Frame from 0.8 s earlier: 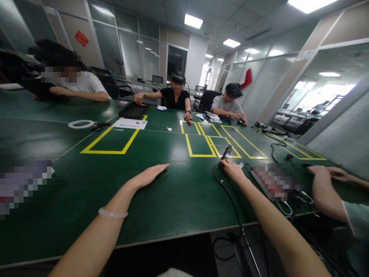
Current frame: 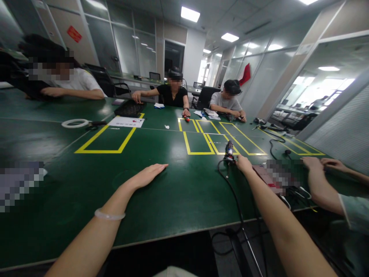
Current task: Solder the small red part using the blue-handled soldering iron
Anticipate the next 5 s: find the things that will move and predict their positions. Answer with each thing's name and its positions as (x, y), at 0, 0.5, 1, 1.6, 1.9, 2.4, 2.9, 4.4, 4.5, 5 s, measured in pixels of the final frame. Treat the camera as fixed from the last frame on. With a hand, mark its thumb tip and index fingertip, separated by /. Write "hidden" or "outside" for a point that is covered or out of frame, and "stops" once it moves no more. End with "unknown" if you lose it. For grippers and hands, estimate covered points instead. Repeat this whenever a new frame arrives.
small red part: hidden (233, 151) (169, 168) (172, 170) (172, 170) (171, 170) (171, 170) hidden hidden hidden
left hand: (163, 167)/(168, 165) (164, 168)/(169, 166) (168, 173)/(169, 167) (170, 174)/(172, 169) (171, 174)/(173, 170) (170, 173)/(172, 171) (170, 175)/(172, 173) (171, 171)/(173, 170) (170, 170)/(172, 169) (167, 170)/(170, 169)
right hand: (237, 162)/(237, 159) (233, 154)/(232, 153) (171, 172)/(171, 170) (174, 170)/(172, 172) (174, 169)/(173, 172) (173, 172)/(173, 170) (172, 173)/(173, 172) (185, 165)/(184, 161) (198, 156)/(198, 153) (227, 157)/(229, 153)

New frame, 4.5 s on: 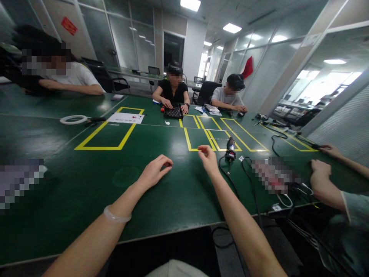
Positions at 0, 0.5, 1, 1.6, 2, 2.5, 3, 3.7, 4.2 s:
black and blue corded soldering iron: (230, 149) (228, 147) (208, 153) (166, 162) stops
small red part: hidden hidden hidden hidden (166, 161) (170, 164) (171, 166) (166, 177) (166, 177)
left hand: (171, 167)/(173, 166) (168, 167)/(170, 165) (167, 166)/(170, 164) (164, 161)/(165, 158) (166, 161)/(166, 160) (170, 165)/(170, 163) (171, 166)/(172, 163) (165, 164)/(168, 156) (165, 173)/(168, 157)
right hand: (199, 152)/(199, 149) (228, 153)/(230, 149) (204, 159)/(204, 155) (164, 176)/(159, 169) (170, 170)/(168, 165) (172, 170)/(172, 164) (172, 170)/(174, 166) (167, 180)/(168, 178) (166, 179)/(168, 178)

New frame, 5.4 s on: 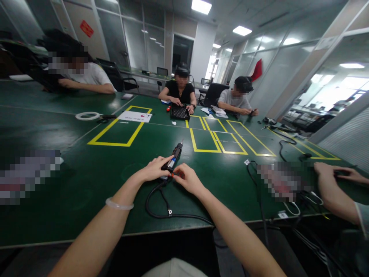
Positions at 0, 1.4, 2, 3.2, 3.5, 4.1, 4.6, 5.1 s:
black and blue corded soldering iron: (173, 162) (176, 160) (218, 155) (239, 153) stops
small red part: (172, 175) hidden hidden hidden hidden (192, 155) (179, 164) (178, 164)
left hand: (169, 173)/(173, 156) (164, 157)/(168, 154) (167, 158)/(169, 156) (171, 161)/(171, 158) (171, 162)/(172, 159) (175, 164)/(176, 159) (177, 167)/(179, 165) (178, 167)/(179, 165)
right hand: (174, 178)/(174, 175) (167, 182)/(162, 176) (217, 167)/(211, 161) (243, 159)/(243, 162) unknown

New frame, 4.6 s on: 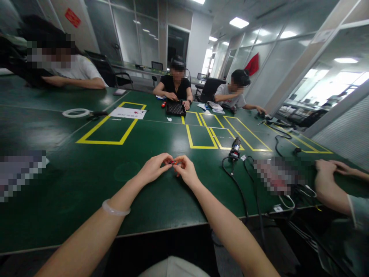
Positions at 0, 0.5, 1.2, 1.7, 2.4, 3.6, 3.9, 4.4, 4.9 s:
black and blue corded soldering iron: (235, 149) (235, 149) (235, 149) (235, 149) (235, 149) (193, 155) (170, 163) (163, 164) (163, 164)
small red part: (174, 162) (173, 162) (173, 163) (175, 163) (172, 164) (169, 159) (169, 157) (169, 157) (173, 159)
left hand: (172, 166)/(174, 163) (172, 165)/(174, 163) (172, 165)/(173, 163) (173, 165)/(175, 164) (170, 165)/(172, 164) (168, 160)/(169, 158) (166, 160)/(169, 157) (168, 159)/(170, 156) (171, 163)/(174, 158)
right hand: (173, 166)/(175, 161) (174, 163)/(175, 163) (175, 162)/(176, 161) (176, 161)/(176, 165) (208, 148)/(207, 148) (188, 162)/(188, 159) (167, 175)/(166, 169) (171, 166)/(173, 157) (176, 161)/(177, 159)

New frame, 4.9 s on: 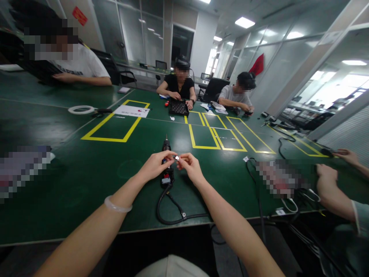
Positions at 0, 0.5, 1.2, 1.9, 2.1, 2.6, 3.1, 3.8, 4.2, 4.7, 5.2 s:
black and blue corded soldering iron: (167, 162) (167, 162) (166, 163) (166, 162) (165, 162) (162, 164) (163, 163) (170, 159) (185, 154) (229, 149) (240, 151)
small red part: (176, 158) (176, 161) (173, 175) hidden hidden hidden hidden hidden hidden hidden hidden
left hand: (174, 162)/(177, 157) (174, 162)/(176, 159) (173, 165)/(177, 159) (173, 164)/(178, 159) (173, 163)/(177, 158) (172, 162)/(177, 158) (170, 159)/(176, 158) (165, 153)/(172, 153) (166, 154)/(171, 154) (168, 157)/(172, 157) (170, 157)/(173, 158)
right hand: (179, 159)/(180, 158) (178, 163)/(180, 159) (174, 179)/(176, 175) (166, 182)/(171, 177) (164, 182)/(169, 179) (152, 199)/(158, 182) (159, 191)/(161, 185) (178, 172)/(173, 165) (191, 164)/(188, 155) (231, 158)/(231, 153) (239, 157)/(241, 152)

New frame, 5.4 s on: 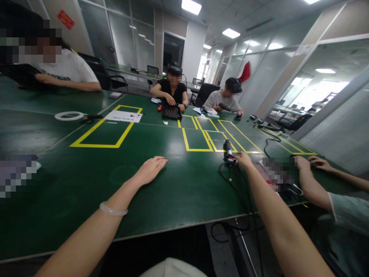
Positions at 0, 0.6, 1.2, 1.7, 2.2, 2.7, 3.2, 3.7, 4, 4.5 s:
small red part: hidden (237, 160) (183, 156) (172, 165) (172, 165) (173, 165) (173, 164) (172, 165) stops
left hand: (165, 161)/(168, 162) (165, 162)/(168, 163) (169, 166)/(171, 160) (171, 167)/(172, 166) (171, 168)/(172, 165) (173, 169)/(174, 165) (172, 168)/(174, 163) stops
right hand: (237, 158)/(237, 155) (236, 160)/(236, 160) (185, 157)/(187, 154) (172, 167)/(174, 164) (174, 164)/(173, 166) (175, 164)/(175, 163) (175, 163)/(173, 165) (175, 163)/(174, 167) (177, 161)/(175, 164) (224, 149)/(226, 143)

